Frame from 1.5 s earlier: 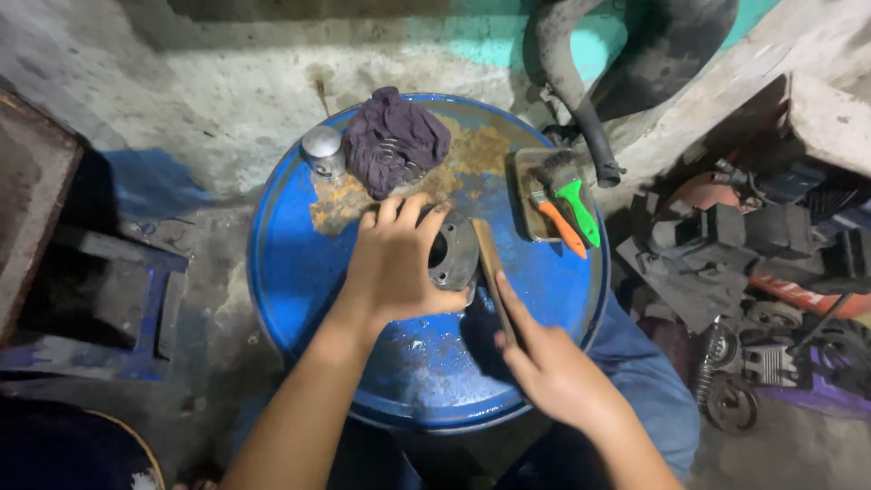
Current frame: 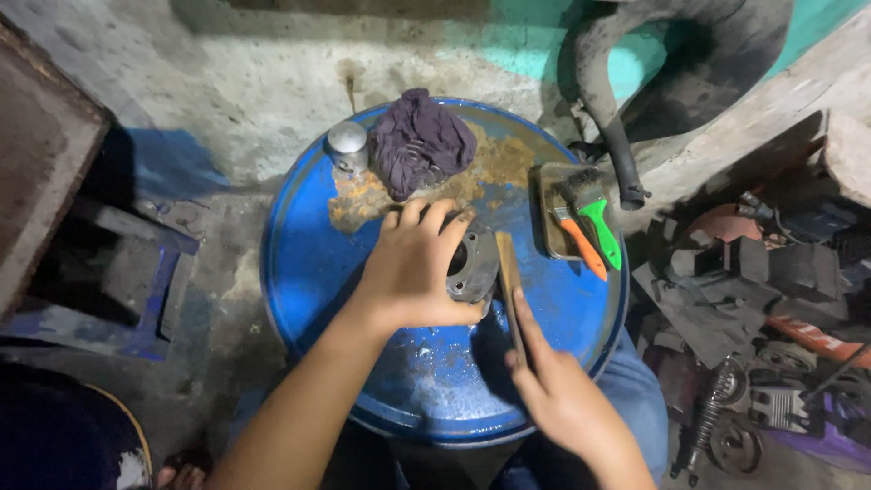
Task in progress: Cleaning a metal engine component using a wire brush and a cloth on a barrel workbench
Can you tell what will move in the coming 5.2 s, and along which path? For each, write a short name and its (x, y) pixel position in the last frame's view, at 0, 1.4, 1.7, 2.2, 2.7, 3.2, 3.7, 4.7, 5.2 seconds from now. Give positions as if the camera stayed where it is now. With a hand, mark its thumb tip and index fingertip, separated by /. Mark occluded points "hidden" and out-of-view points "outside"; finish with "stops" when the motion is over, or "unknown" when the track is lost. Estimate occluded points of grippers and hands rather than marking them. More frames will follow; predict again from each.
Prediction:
wooden-handled wire brush: (516, 302) (510, 285) (509, 273) (504, 254) (512, 294) (517, 312) (506, 266) (515, 304) (519, 329)
right hand: (511, 358)/(516, 291) (509, 335)/(510, 270) (514, 326)/(508, 258) (509, 296)/(505, 234) (509, 348)/(512, 282) (516, 368)/(516, 297) (511, 328)/(503, 257) (513, 359)/(516, 290) (521, 390)/(518, 314)

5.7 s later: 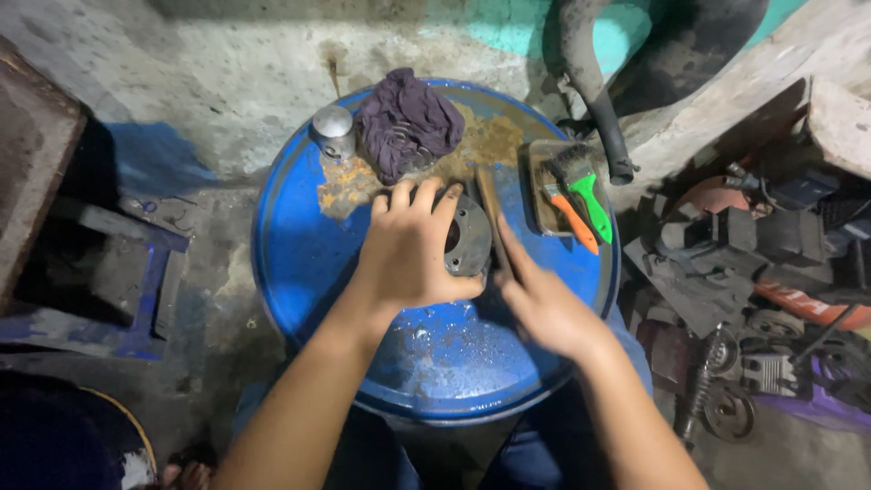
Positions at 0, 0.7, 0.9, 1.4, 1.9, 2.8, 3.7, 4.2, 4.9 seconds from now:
wooden-handled wire brush: (498, 240) (497, 242) (510, 308) (499, 243) (496, 242) (554, 296) (470, 208) (457, 201) (457, 201)
left hand: (483, 277)/(456, 190) (476, 286)/(457, 194) (477, 283)/(458, 194) (481, 273)/(455, 190) (478, 282)/(455, 193) (499, 265)/(459, 186) (433, 212)/(441, 163) (501, 270)/(446, 214) (490, 275)/(447, 199)
right hand: (496, 295)/(490, 226) (496, 283)/(494, 223) (508, 372)/(510, 292) (499, 296)/(496, 232) (493, 294)/(485, 226) (549, 365)/(570, 291) (504, 178)/(491, 160) (577, 137)/(563, 118) (564, 221)/(585, 200)

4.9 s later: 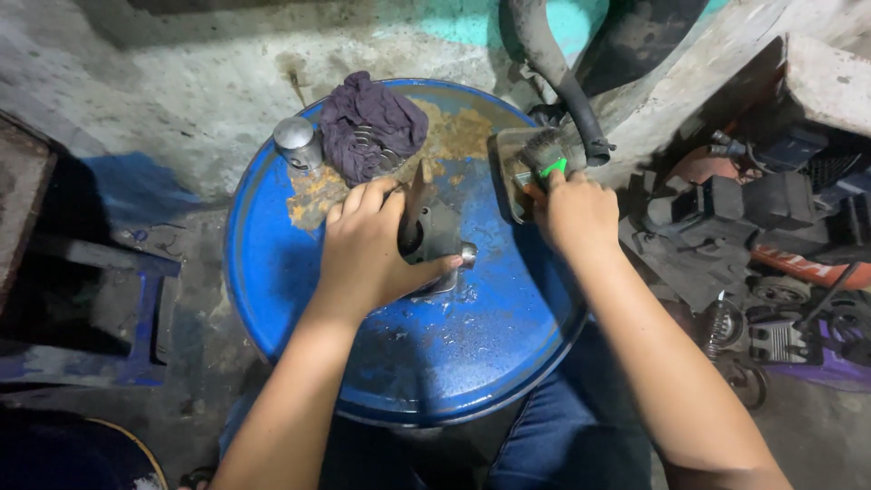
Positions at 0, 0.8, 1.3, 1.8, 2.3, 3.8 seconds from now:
orange-handled paintbrush: (532, 191) (569, 179) (592, 186) (585, 198) (528, 180) (501, 168)
left hand: (456, 272)/(406, 199) (457, 270)/(405, 202) (452, 269)/(406, 203) (452, 259)/(407, 202) (440, 250)/(403, 205) (435, 246)/(403, 206)
right hand: (537, 209)/(556, 186) (601, 179)/(590, 178) (602, 186)/(607, 178) (583, 185)/(577, 186) (530, 164)/(523, 174) (498, 146)/(488, 161)

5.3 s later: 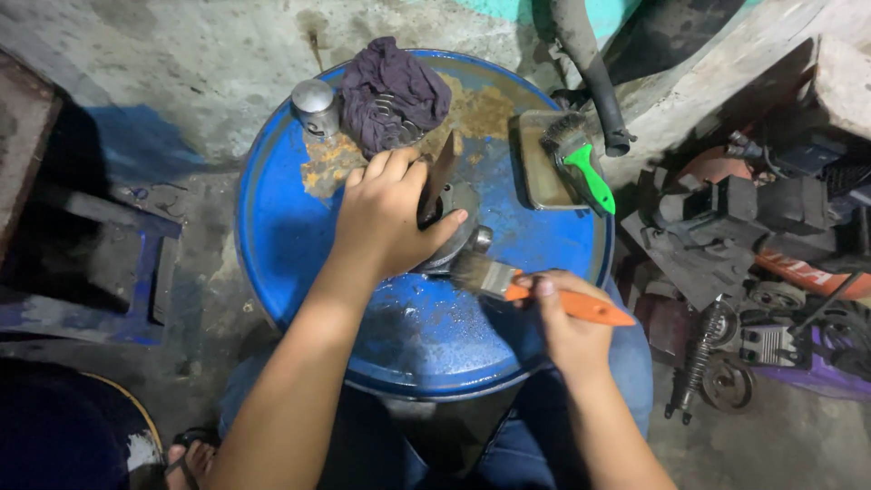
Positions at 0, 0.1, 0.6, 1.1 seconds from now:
orange-handled paintbrush: (538, 291) (527, 281) (556, 241) (563, 234)
right hand: (543, 281)/(532, 290) (517, 272)/(515, 274) (563, 223)/(554, 236) (582, 212)/(572, 232)

